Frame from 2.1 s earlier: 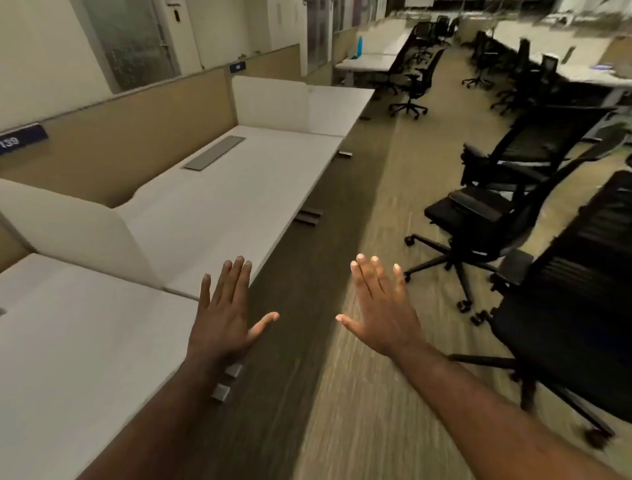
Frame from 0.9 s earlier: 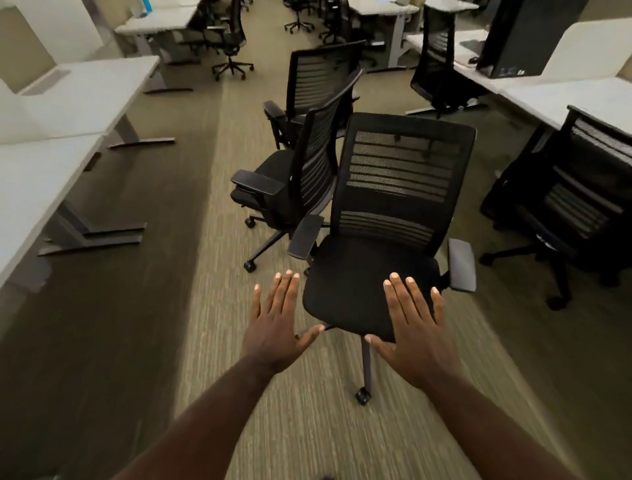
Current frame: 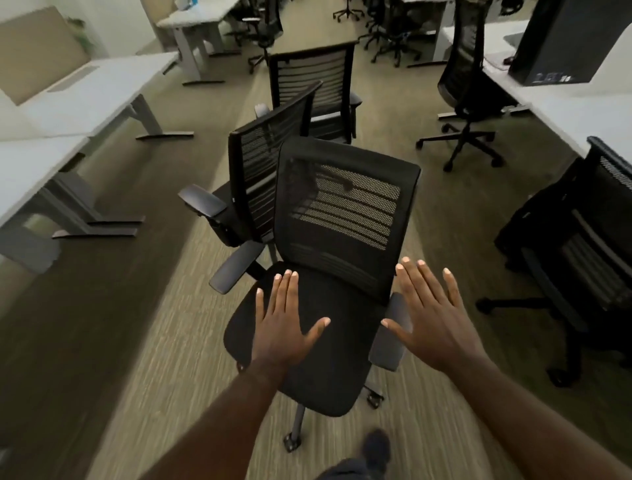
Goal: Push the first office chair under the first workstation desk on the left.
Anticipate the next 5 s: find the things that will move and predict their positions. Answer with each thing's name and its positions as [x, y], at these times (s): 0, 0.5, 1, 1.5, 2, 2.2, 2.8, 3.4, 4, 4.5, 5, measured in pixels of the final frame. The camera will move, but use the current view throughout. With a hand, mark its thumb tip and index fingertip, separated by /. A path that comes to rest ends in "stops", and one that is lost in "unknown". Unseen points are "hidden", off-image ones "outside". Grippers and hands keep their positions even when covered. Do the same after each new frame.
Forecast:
black mesh-back office chair: [321, 287] [321, 287] [321, 287] [321, 287] [321, 287] [311, 272] [306, 286] [286, 316] [240, 367] [174, 451] outside
left hand: [329, 311]/[294, 270] [368, 229]/[328, 205] [383, 174]/[342, 171] [359, 157]/[321, 174] [359, 161]/[326, 185] [371, 154]/[340, 185] [377, 160]/[358, 175] [356, 183]/[333, 210] [302, 256]/[272, 286] [197, 339]/[175, 412] outside
right hand: [387, 315]/[403, 262] [403, 222]/[405, 182] [397, 154]/[385, 131] [370, 140]/[340, 123] [357, 147]/[309, 147] [355, 144]/[308, 159] [340, 146]/[304, 165] [316, 174]/[283, 183] [264, 224]/[233, 228] [159, 300]/[135, 303] [13, 412]/outside

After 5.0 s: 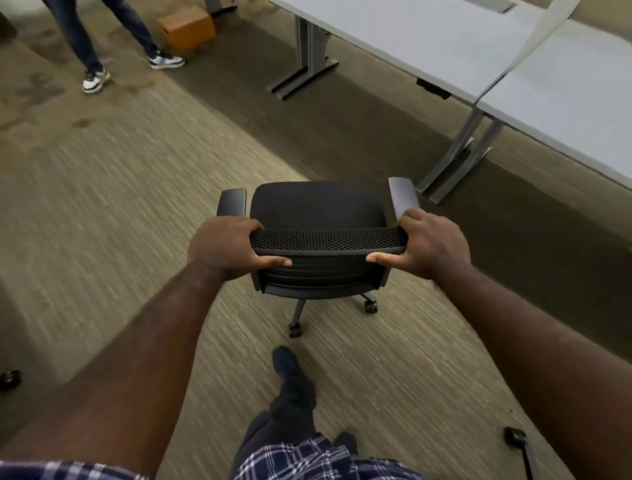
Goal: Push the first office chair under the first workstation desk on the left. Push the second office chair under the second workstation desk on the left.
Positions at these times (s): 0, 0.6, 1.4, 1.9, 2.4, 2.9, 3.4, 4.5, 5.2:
black mesh-back office chair: [320, 245] [307, 156] [286, 68] [268, 30] [264, 3] outside outside outside hidden
left hand: [291, 255]/[260, 232] [276, 116]/[255, 113] [252, 19]/[241, 28] outside outside outside outside outside [319, 130]/[374, 138]
right hand: [365, 249]/[399, 233] [331, 118]/[363, 118] [293, 26]/[322, 37] outside/[299, 9] outside outside outside [263, 13]/[300, 23] [309, 168]/[337, 190]

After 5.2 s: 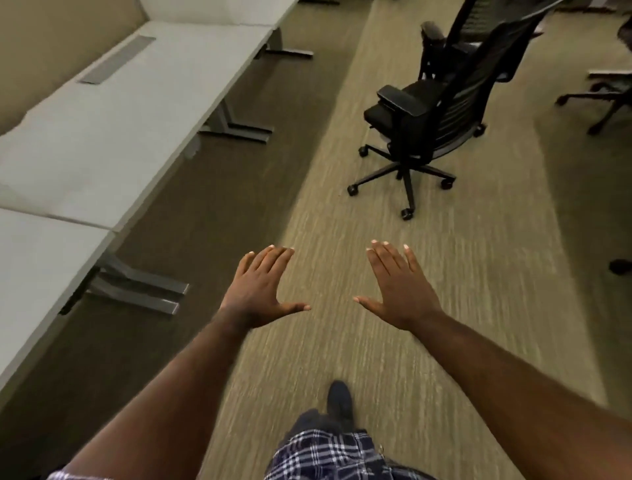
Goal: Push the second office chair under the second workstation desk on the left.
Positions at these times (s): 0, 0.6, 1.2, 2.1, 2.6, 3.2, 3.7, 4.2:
black mesh-back office chair: [434, 109] [434, 109] [434, 109] [434, 109] [442, 107] [443, 103] [437, 98] [413, 99]
left hand: [316, 300]/[297, 241] [452, 173]/[445, 130] [538, 82]/[529, 45] [554, 7]/outside [551, 3]/[511, 7] [536, 7]/[501, 27] [511, 8]/[475, 30] [468, 19]/[436, 40]
right hand: [361, 293]/[376, 245] [490, 190]/[519, 158] [554, 99]/[579, 67] [566, 17]/outside [562, 1]/outside [553, 5]/[544, 9] [527, 10]/[526, 11] [489, 16]/[487, 18]

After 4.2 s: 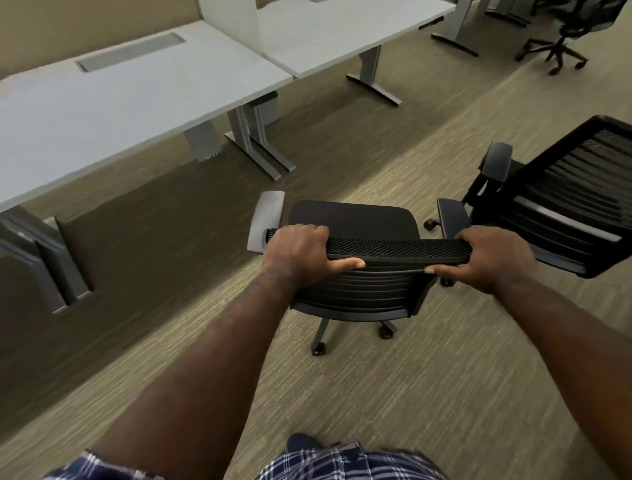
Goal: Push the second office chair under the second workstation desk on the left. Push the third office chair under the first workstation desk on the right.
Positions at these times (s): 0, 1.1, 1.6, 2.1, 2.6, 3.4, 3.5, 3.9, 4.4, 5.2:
black mesh-back office chair: [357, 263] [256, 222] [208, 216] [148, 211] [114, 214] [104, 218] [102, 218] [87, 216] stops
left hand: [360, 260]/[317, 249] [230, 184]/[194, 197] [156, 163]/[122, 182] [53, 159]/[29, 179] outside outside outside [89, 135]/[60, 116] [277, 136]/[262, 110] [484, 134]/[488, 108]
right hand: [423, 267]/[455, 250] [280, 172]/[309, 157] [207, 150]/[233, 135] [114, 144]/[150, 130] [50, 144]/[92, 132] [37, 133]/[72, 123] [48, 135]/[70, 117] [149, 137]/[155, 103] [324, 145]/[341, 116] [542, 155]/[585, 139]

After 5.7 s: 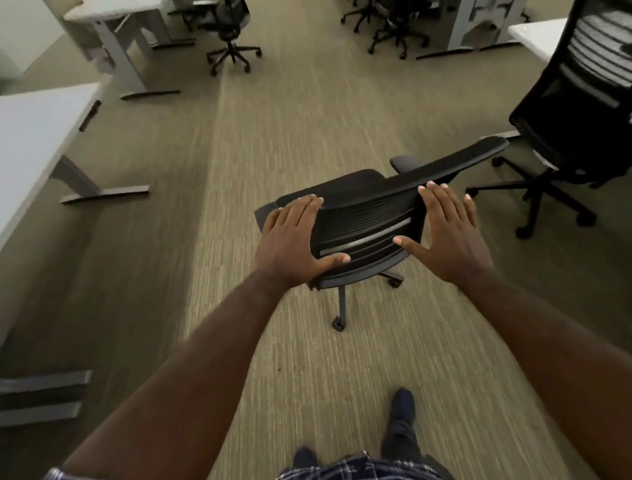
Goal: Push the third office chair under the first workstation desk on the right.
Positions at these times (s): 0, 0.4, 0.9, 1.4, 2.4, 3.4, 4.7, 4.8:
black mesh-back office chair: [357, 223] [353, 226] [348, 230] [340, 225] [288, 205] [184, 207] [86, 265] [86, 265]
left hand: [348, 254]/[316, 198] [404, 213]/[366, 177] [397, 185]/[354, 185] [360, 175]/[323, 179] [246, 141]/[223, 148] [118, 124]/[100, 145] outside outside
right hand: [398, 237]/[423, 188] [443, 186]/[449, 154] [443, 168]/[457, 157] [408, 159]/[426, 150] [287, 126]/[313, 121] [154, 110]/[171, 101] [2, 141]/[12, 138] outside/[12, 136]

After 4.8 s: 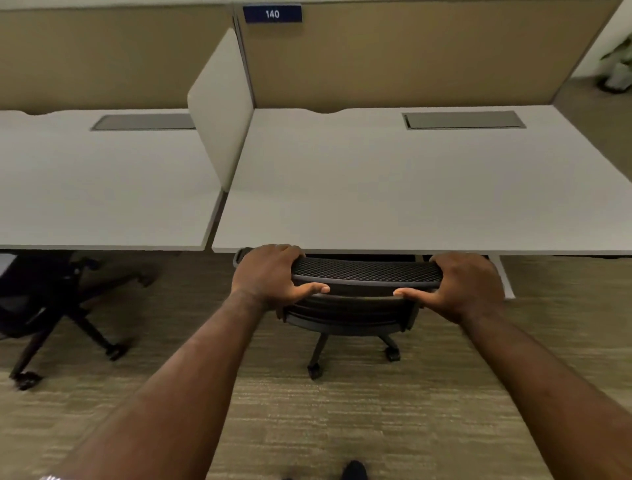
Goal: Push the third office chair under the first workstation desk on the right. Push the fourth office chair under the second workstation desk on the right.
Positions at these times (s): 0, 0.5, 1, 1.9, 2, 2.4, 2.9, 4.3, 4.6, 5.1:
black mesh-back office chair: [354, 294] [357, 289] [356, 288] [444, 267] [455, 268] [479, 263] [486, 265] [241, 388] hidden hidden
left hand: [327, 286]/[302, 259] [331, 278]/[303, 256] [336, 272]/[308, 252] [444, 257]/[399, 244] [455, 255]/[408, 243] [491, 250]/[436, 239] [495, 250]/[441, 236] outside outside outside
right hand: [395, 290]/[432, 274] [397, 288]/[439, 278] [404, 288]/[443, 277] [505, 262]/[536, 257] [516, 262]/[545, 254] [550, 255]/[569, 245] [556, 254]/[570, 240] [75, 380]/[59, 309] outside outside

